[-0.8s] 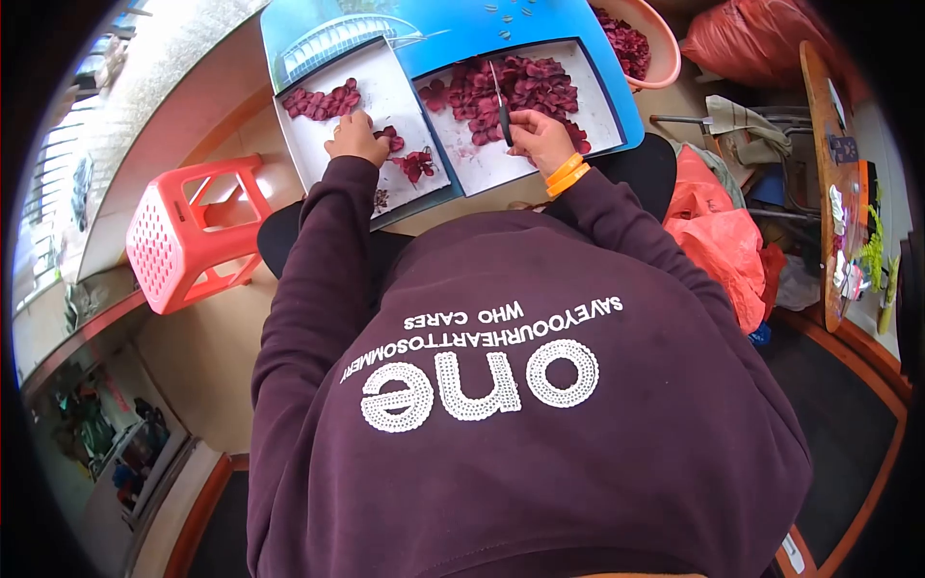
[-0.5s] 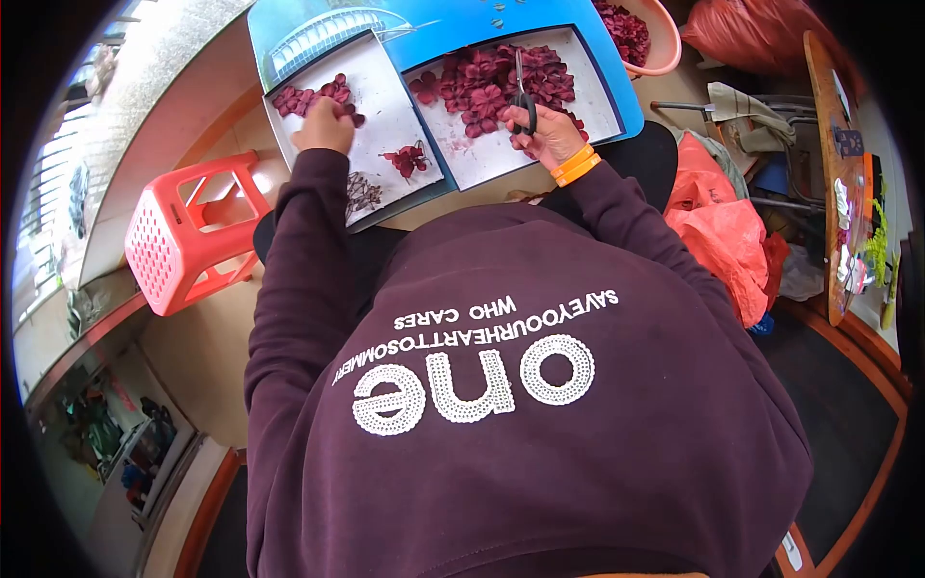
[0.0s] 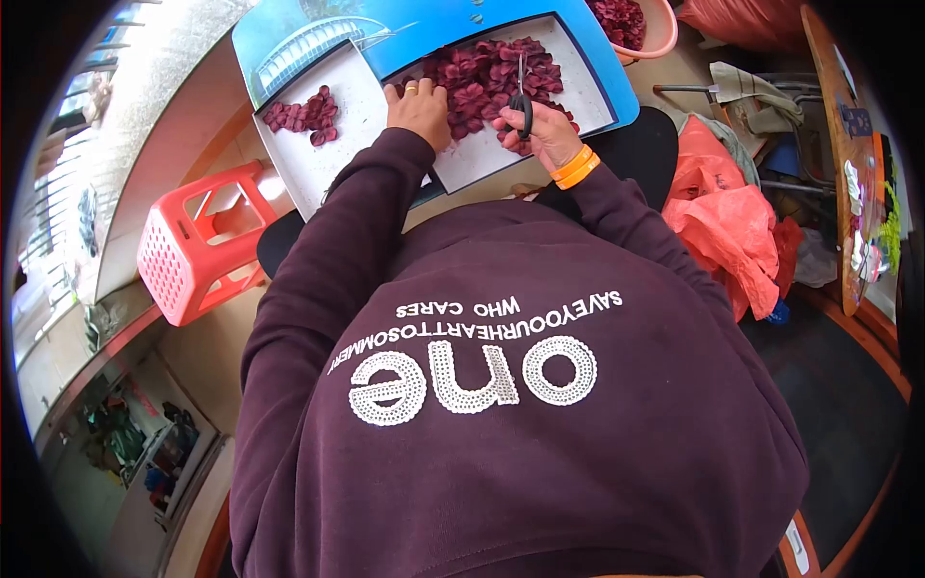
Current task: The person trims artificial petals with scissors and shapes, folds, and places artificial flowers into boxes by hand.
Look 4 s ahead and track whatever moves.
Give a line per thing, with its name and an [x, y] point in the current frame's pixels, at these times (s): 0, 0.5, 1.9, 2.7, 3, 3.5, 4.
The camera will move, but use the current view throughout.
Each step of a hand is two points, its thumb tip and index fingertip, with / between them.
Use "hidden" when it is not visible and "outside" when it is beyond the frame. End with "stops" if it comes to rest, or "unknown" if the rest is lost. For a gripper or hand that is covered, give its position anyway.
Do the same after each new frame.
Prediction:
black-handled scissors: [522, 101] [506, 108] [458, 144] stops
burgundy artificial flower: [409, 85] [434, 77] [408, 104] stops
left hand: [439, 104]/[441, 94] [422, 93]/[420, 87] [413, 119]/[410, 99] [422, 128]/[409, 109] [422, 128]/[410, 112] [424, 132]/[415, 113] [419, 130]/[407, 109]
right hand: [508, 113]/[504, 117] [508, 117]/[493, 130] [478, 139]/[452, 182] stops

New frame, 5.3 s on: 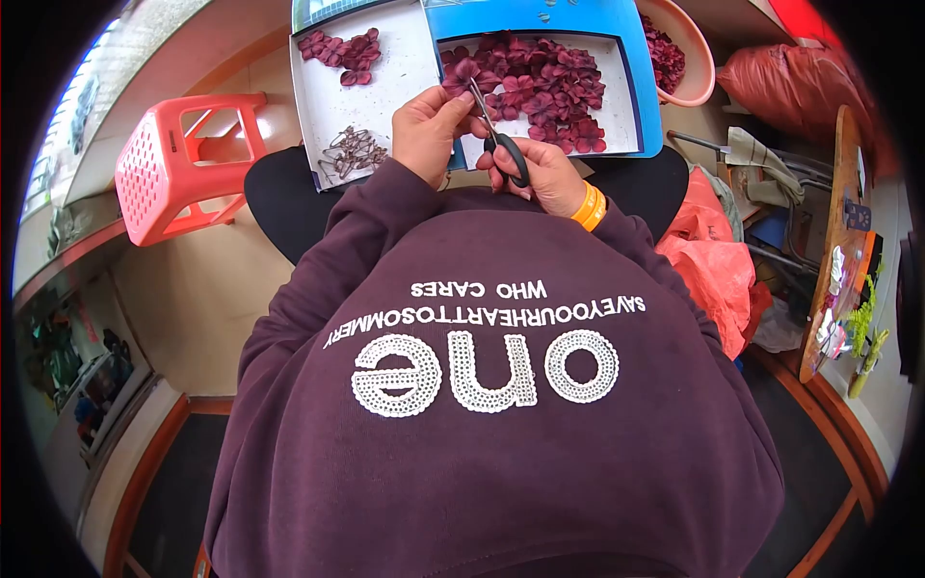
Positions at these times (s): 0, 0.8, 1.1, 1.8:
black-handled scissors: [494, 133] [493, 139] [511, 151] [550, 96]
burgundy artificial flower: [462, 75] [456, 91] [466, 97] [479, 113]
left hand: [466, 99]/[473, 101] [461, 111]/[470, 106] [441, 111]/[451, 99] [474, 129]/[486, 131]
right hand: [500, 151]/[488, 165] [494, 158]/[496, 170] [532, 155]/[520, 187] [516, 121]/[516, 103]

